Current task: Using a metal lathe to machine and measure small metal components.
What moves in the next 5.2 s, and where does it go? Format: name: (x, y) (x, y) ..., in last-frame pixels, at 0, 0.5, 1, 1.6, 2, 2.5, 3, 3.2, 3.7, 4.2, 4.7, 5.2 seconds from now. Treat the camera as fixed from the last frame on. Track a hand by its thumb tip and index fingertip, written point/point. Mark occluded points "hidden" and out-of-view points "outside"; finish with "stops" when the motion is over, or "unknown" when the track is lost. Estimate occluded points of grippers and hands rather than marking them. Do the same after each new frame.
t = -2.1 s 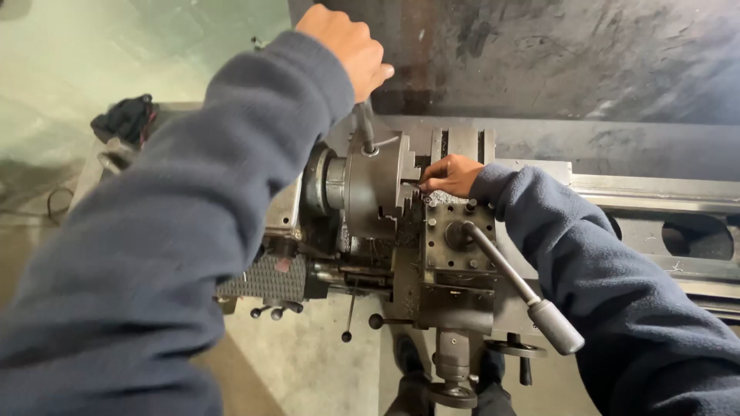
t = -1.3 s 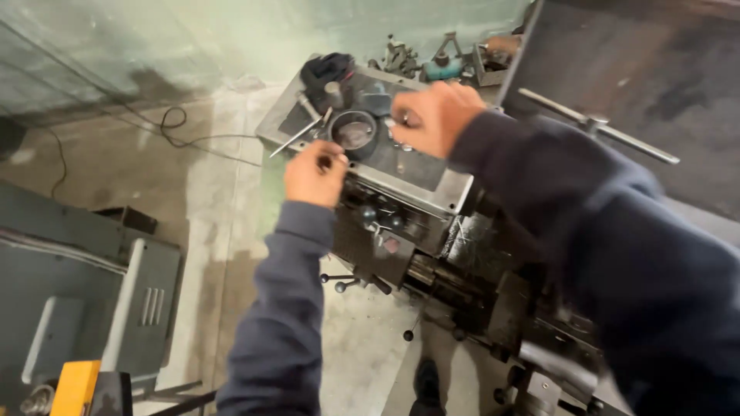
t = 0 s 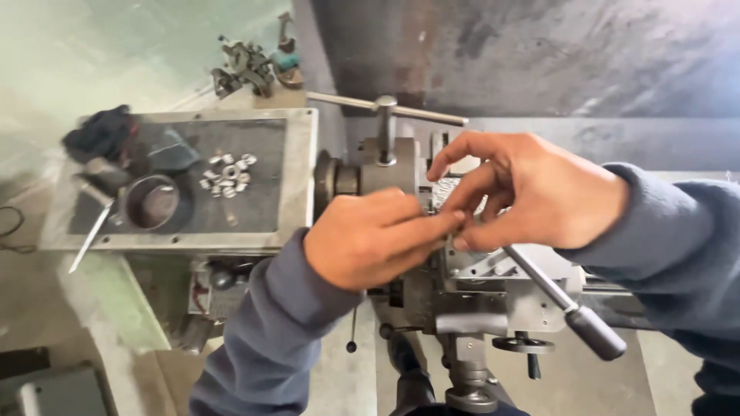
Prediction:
T-handle steel chuck key: (386, 113) (386, 113) (386, 113) (388, 154) (374, 122) (401, 130) (379, 125) (375, 131) (401, 106) (391, 104) (377, 131) (378, 139)
small metal bushing workpiece: (458, 225) (463, 165) (414, 209) (419, 208) (419, 206) (424, 205) (421, 204) (421, 204) (423, 200) (422, 202) (418, 197) (418, 197)
left hand: (430, 236)/(456, 204) (454, 168)/(462, 146) (395, 84)/(365, 66) (369, 160)/(434, 137) (365, 128)/(375, 97) (390, 128)/(387, 119) (364, 138)/(368, 115) (359, 120)/(393, 114) (390, 112)/(371, 111) (385, 121)/(364, 118) (363, 126)/(389, 126) (396, 136)/(382, 146)
right hand: (466, 237)/(434, 184) (471, 175)/(465, 166) (423, 208)/(423, 208) (425, 209)/(427, 211) (429, 213)/(426, 211) (430, 206)/(425, 204) (455, 199)/(444, 202) (457, 200)/(446, 201) (428, 208)/(428, 205) (431, 207)/(429, 207) (478, 203)/(466, 201) (496, 194)/(480, 194)

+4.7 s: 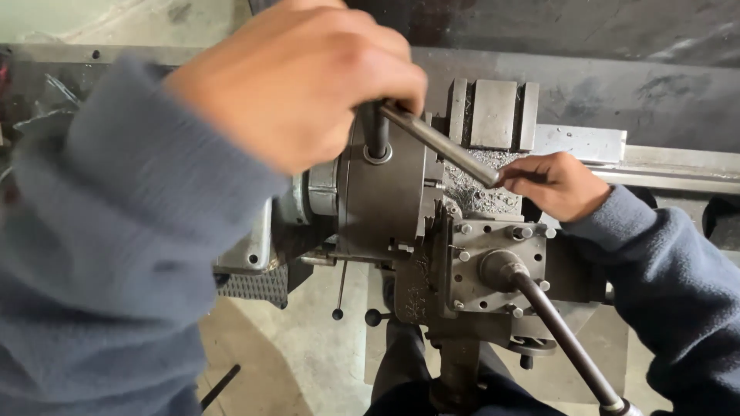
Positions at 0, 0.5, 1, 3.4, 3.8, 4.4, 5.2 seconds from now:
T-handle steel chuck key: (384, 113) (386, 131) (366, 106) hidden (530, 94) (364, 237) (374, 230)
round lathe chuck: (386, 191) (386, 191) (386, 191) (392, 198) (392, 198) (388, 226) (388, 226)
left hand: (360, 103)/(406, 105) (415, 129)/(390, 138) (397, 119)/(387, 120) (454, 156)/(397, 100) (446, 168)/(411, 106) (386, 263)/(334, 234) (383, 257)/(327, 240)
right hand: (513, 188)/(496, 181) (540, 179)/(518, 174) (471, 165)/(487, 55) unknown

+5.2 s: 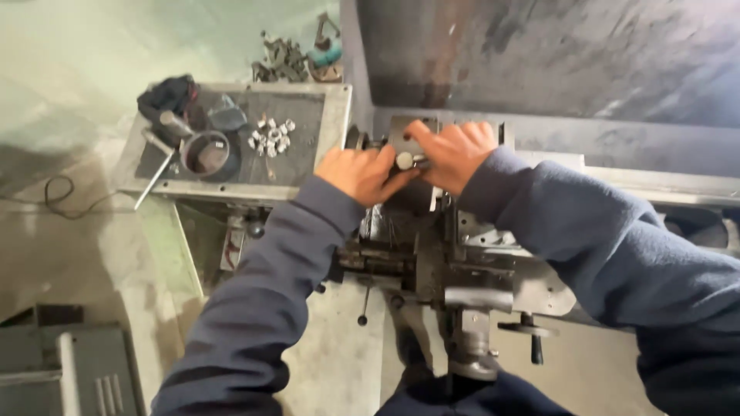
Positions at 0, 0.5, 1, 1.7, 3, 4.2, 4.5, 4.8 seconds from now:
T-handle steel chuck key: (405, 161) (410, 81) (512, 185) (640, 315) (311, 211) (318, 159) stops
thin ball-tipped spindle lever: (362, 320) (362, 320) (362, 320) (364, 324) (370, 312) (380, 269) stops
left hand: (411, 169)/(378, 163) (410, 90)/(380, 50) (354, 299)/(350, 296) (361, 322)/(348, 316) (379, 312)/(373, 309) (443, 367)/(475, 392) (507, 412)/(504, 413) (474, 398)/(484, 398)
right hand: (414, 166)/(410, 128) (408, 114)/(424, 64) unknown

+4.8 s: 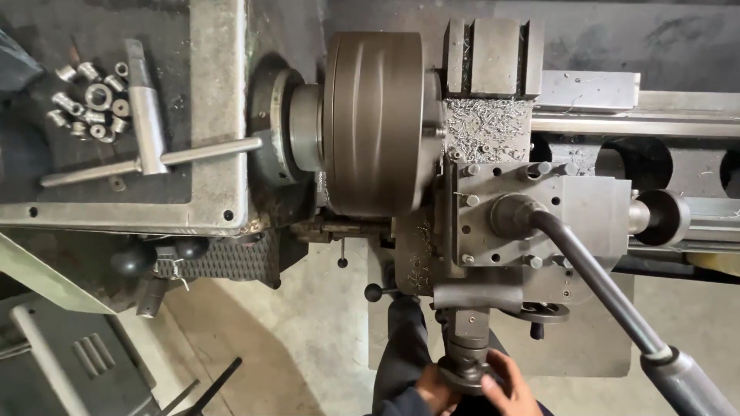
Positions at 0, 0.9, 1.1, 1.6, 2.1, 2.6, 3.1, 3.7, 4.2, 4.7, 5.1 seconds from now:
cross-slide handwheel: (465, 376) (474, 392) (474, 392) (475, 389) (475, 388) (473, 380) (474, 384) (475, 380) (470, 375) (473, 378) (472, 381)
left hand: (466, 373)/(477, 371) (467, 411)/(480, 369) (478, 410)/(482, 369) (461, 402)/(484, 364) (475, 405)/(482, 363) (488, 401)/(476, 356) (455, 390)/(473, 347) (469, 396)/(480, 357) (480, 396)/(478, 358) (460, 391)/(466, 339) (465, 400)/(476, 353)
right hand: (484, 378)/(488, 352) (509, 388)/(473, 374) (504, 386)/(480, 386) (502, 380)/(479, 393) (515, 389)/(509, 385) (497, 380)/(485, 387) (495, 376)/(480, 378) (501, 372)/(476, 373) (490, 375)/(474, 382) (490, 376)/(468, 374) (491, 375)/(467, 374)

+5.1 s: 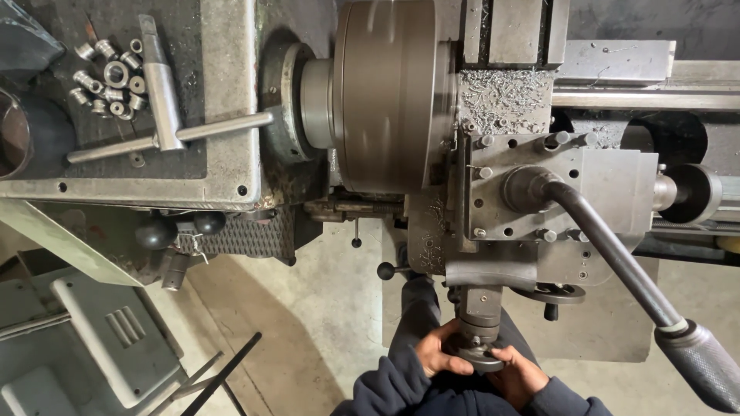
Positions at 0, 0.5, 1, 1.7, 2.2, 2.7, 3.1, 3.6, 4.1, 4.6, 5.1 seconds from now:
left hand: (468, 372)/(482, 327) (480, 371)/(483, 330) (484, 369)/(475, 319) (470, 367)/(479, 330) (484, 369)/(476, 324) (460, 358)/(477, 319) (464, 360)/(485, 323) (476, 363)/(478, 324) (480, 359)/(469, 314) (464, 355)/(486, 320) (478, 359)/(478, 325)
right hand: (497, 349)/(473, 348) (493, 348)/(468, 346) (494, 349)/(470, 343) (498, 344)/(474, 345) (490, 344)/(468, 341) (494, 339)/(471, 336) (497, 337)/(469, 335) (491, 337)/(473, 338) stops

